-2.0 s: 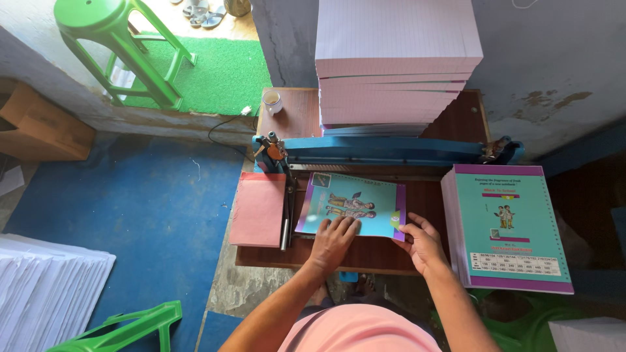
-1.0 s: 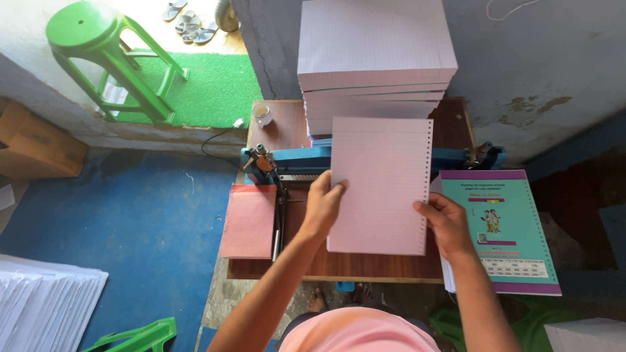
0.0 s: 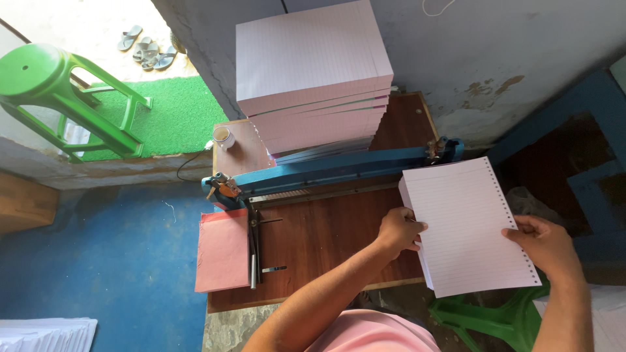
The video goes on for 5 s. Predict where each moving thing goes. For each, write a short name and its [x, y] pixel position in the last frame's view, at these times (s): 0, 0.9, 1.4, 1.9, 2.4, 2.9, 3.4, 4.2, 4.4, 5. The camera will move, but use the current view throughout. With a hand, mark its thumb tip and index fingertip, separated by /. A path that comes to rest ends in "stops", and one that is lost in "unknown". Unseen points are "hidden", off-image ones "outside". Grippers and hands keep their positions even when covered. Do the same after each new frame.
lined paper bundle with teal cover: [469, 227] [425, 264] [415, 267] [392, 269] [395, 127] stops
bundle of lined white sheets: [311, 49] [311, 49] [311, 49] [311, 49] [311, 49] [311, 49] [311, 49] [295, 27] [297, 29] [312, 35]
left hand: [425, 225]/[421, 224] [395, 247]/[386, 241] [405, 255]/[396, 247] [384, 250]/[379, 244] [326, 224]/[324, 217] [312, 219]/[313, 212] [333, 209]/[332, 204] [333, 127]/[344, 127] [301, 82]/[318, 89] [295, 70]/[306, 75]
right hand: [503, 234]/[513, 224] [476, 260]/[489, 246] [475, 234]/[474, 239] [457, 223]/[461, 228] [348, 138]/[357, 128] [303, 98]/[304, 90] [343, 81]/[345, 77] [352, 48]/[356, 50] [347, 55]/[352, 61] [405, 37]/[410, 46]

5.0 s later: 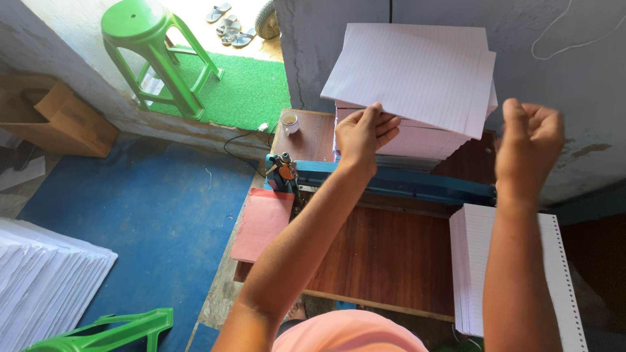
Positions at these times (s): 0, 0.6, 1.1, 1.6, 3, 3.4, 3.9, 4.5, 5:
bundle of lined white sheets: [411, 82] [426, 88] [409, 121] [368, 203] [347, 228] [345, 225] [345, 227] [358, 234] [368, 233]
left hand: [376, 104]/[385, 111] [363, 104]/[371, 111] [344, 154]/[349, 155] [324, 228]/[330, 225] [317, 238]/[320, 238] [318, 231]/[316, 238] [319, 238]/[316, 248] [328, 247]/[328, 256] [334, 243]/[335, 253]
right hand: [505, 102]/[506, 111] [481, 118]/[471, 124] [453, 172]/[444, 165] [407, 242]/[398, 237] [386, 244]/[383, 247] [385, 242]/[391, 233] [381, 247]/[391, 232] [389, 268]/[393, 244] [398, 263]/[398, 247]

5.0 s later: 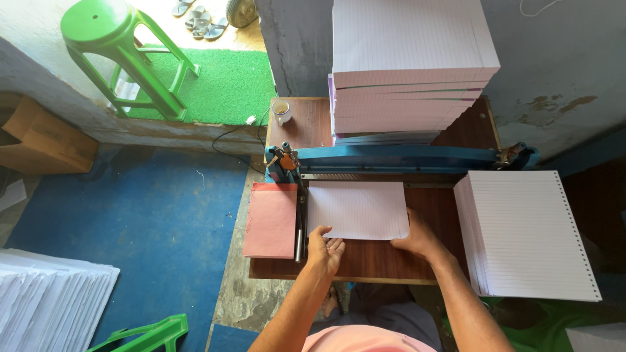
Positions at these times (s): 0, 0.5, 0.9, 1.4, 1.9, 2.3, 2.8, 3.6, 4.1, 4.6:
bundle of lined white sheets: [357, 210] [358, 209] [357, 205] [355, 207] [358, 211] [363, 208] [390, 198] [489, 232] [516, 241] [514, 240]
left hand: [327, 227]/[329, 237] [327, 225]/[330, 237] [327, 223]/[328, 234] [323, 225]/[326, 234] [369, 255]/[368, 230] [361, 233]/[369, 219] [366, 201]/[371, 187] [453, 218]/[444, 208] [471, 231]/[467, 224] [477, 234]/[468, 222]
right hand: [392, 236]/[390, 221] [392, 235]/[391, 218] [393, 230]/[391, 215] [396, 218]/[402, 201] [404, 231]/[410, 215] [418, 220]/[417, 213] [407, 208]/[404, 194] [529, 226]/[532, 220] [553, 236]/[561, 229] [551, 235]/[557, 231]

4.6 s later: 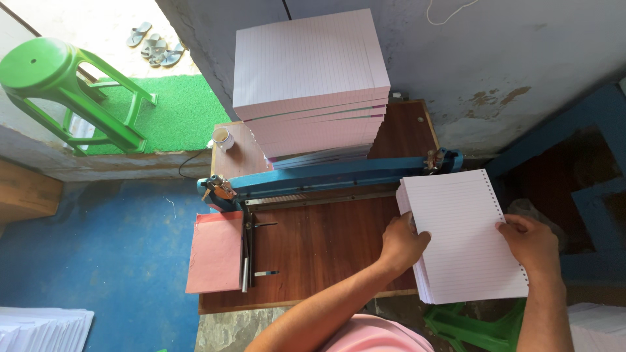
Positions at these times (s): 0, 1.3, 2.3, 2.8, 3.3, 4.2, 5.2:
bundle of lined white sheets: [464, 236] [438, 243] stops
bundle of lined white sheets: [308, 58] [308, 58] [308, 58] [281, 57] [266, 69] [288, 93] [305, 173]
left hand: [427, 235]/[419, 223] [405, 216]/[383, 206] [341, 203]/[339, 198] [338, 202]/[338, 198] [303, 141]/[317, 141] [294, 128]/[307, 135] [267, 204]/[273, 199]
right hand: [499, 226]/[505, 220] [463, 177]/[479, 165] [345, 86]/[347, 81] [348, 82]/[352, 79] [332, 90]/[337, 93] [388, 102]/[379, 109] [367, 199]/[361, 193]

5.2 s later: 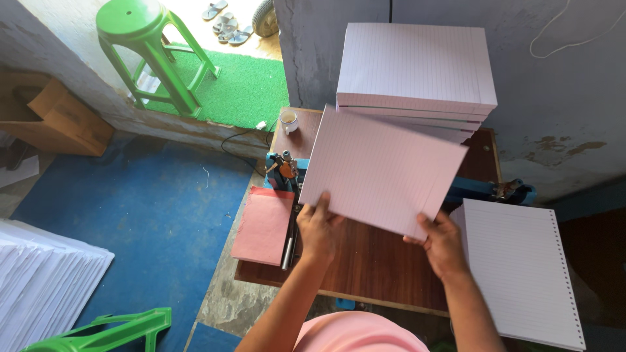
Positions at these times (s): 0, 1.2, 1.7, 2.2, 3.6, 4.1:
bundle of lined white sheets: [381, 173] [354, 231] [351, 226] [349, 226] [359, 224] [359, 224]
left hand: [324, 195]/[328, 192] [319, 239]/[322, 239] [319, 232]/[322, 232] [316, 234]/[321, 235] [326, 233]/[332, 235] [326, 231]/[332, 235]
right hand: [421, 216]/[414, 209] [393, 247]/[388, 246] [397, 244]/[392, 244] [395, 244]/[392, 244] [404, 241]/[402, 241] [403, 240]/[400, 240]

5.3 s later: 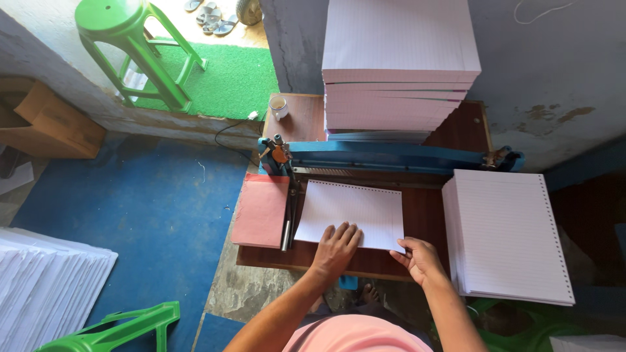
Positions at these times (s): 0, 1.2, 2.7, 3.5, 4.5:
bundle of lined white sheets: [351, 215] [379, 178] [515, 238] stops
left hand: [350, 244]/[357, 227] [347, 174]/[351, 167] [469, 223]/[461, 214] [485, 234]/[470, 215] [471, 213]/[442, 199]
right hand: [400, 238]/[398, 238] [420, 188]/[416, 183] [553, 238]/[557, 231] [554, 233]/[557, 234] [563, 197]/[580, 199]

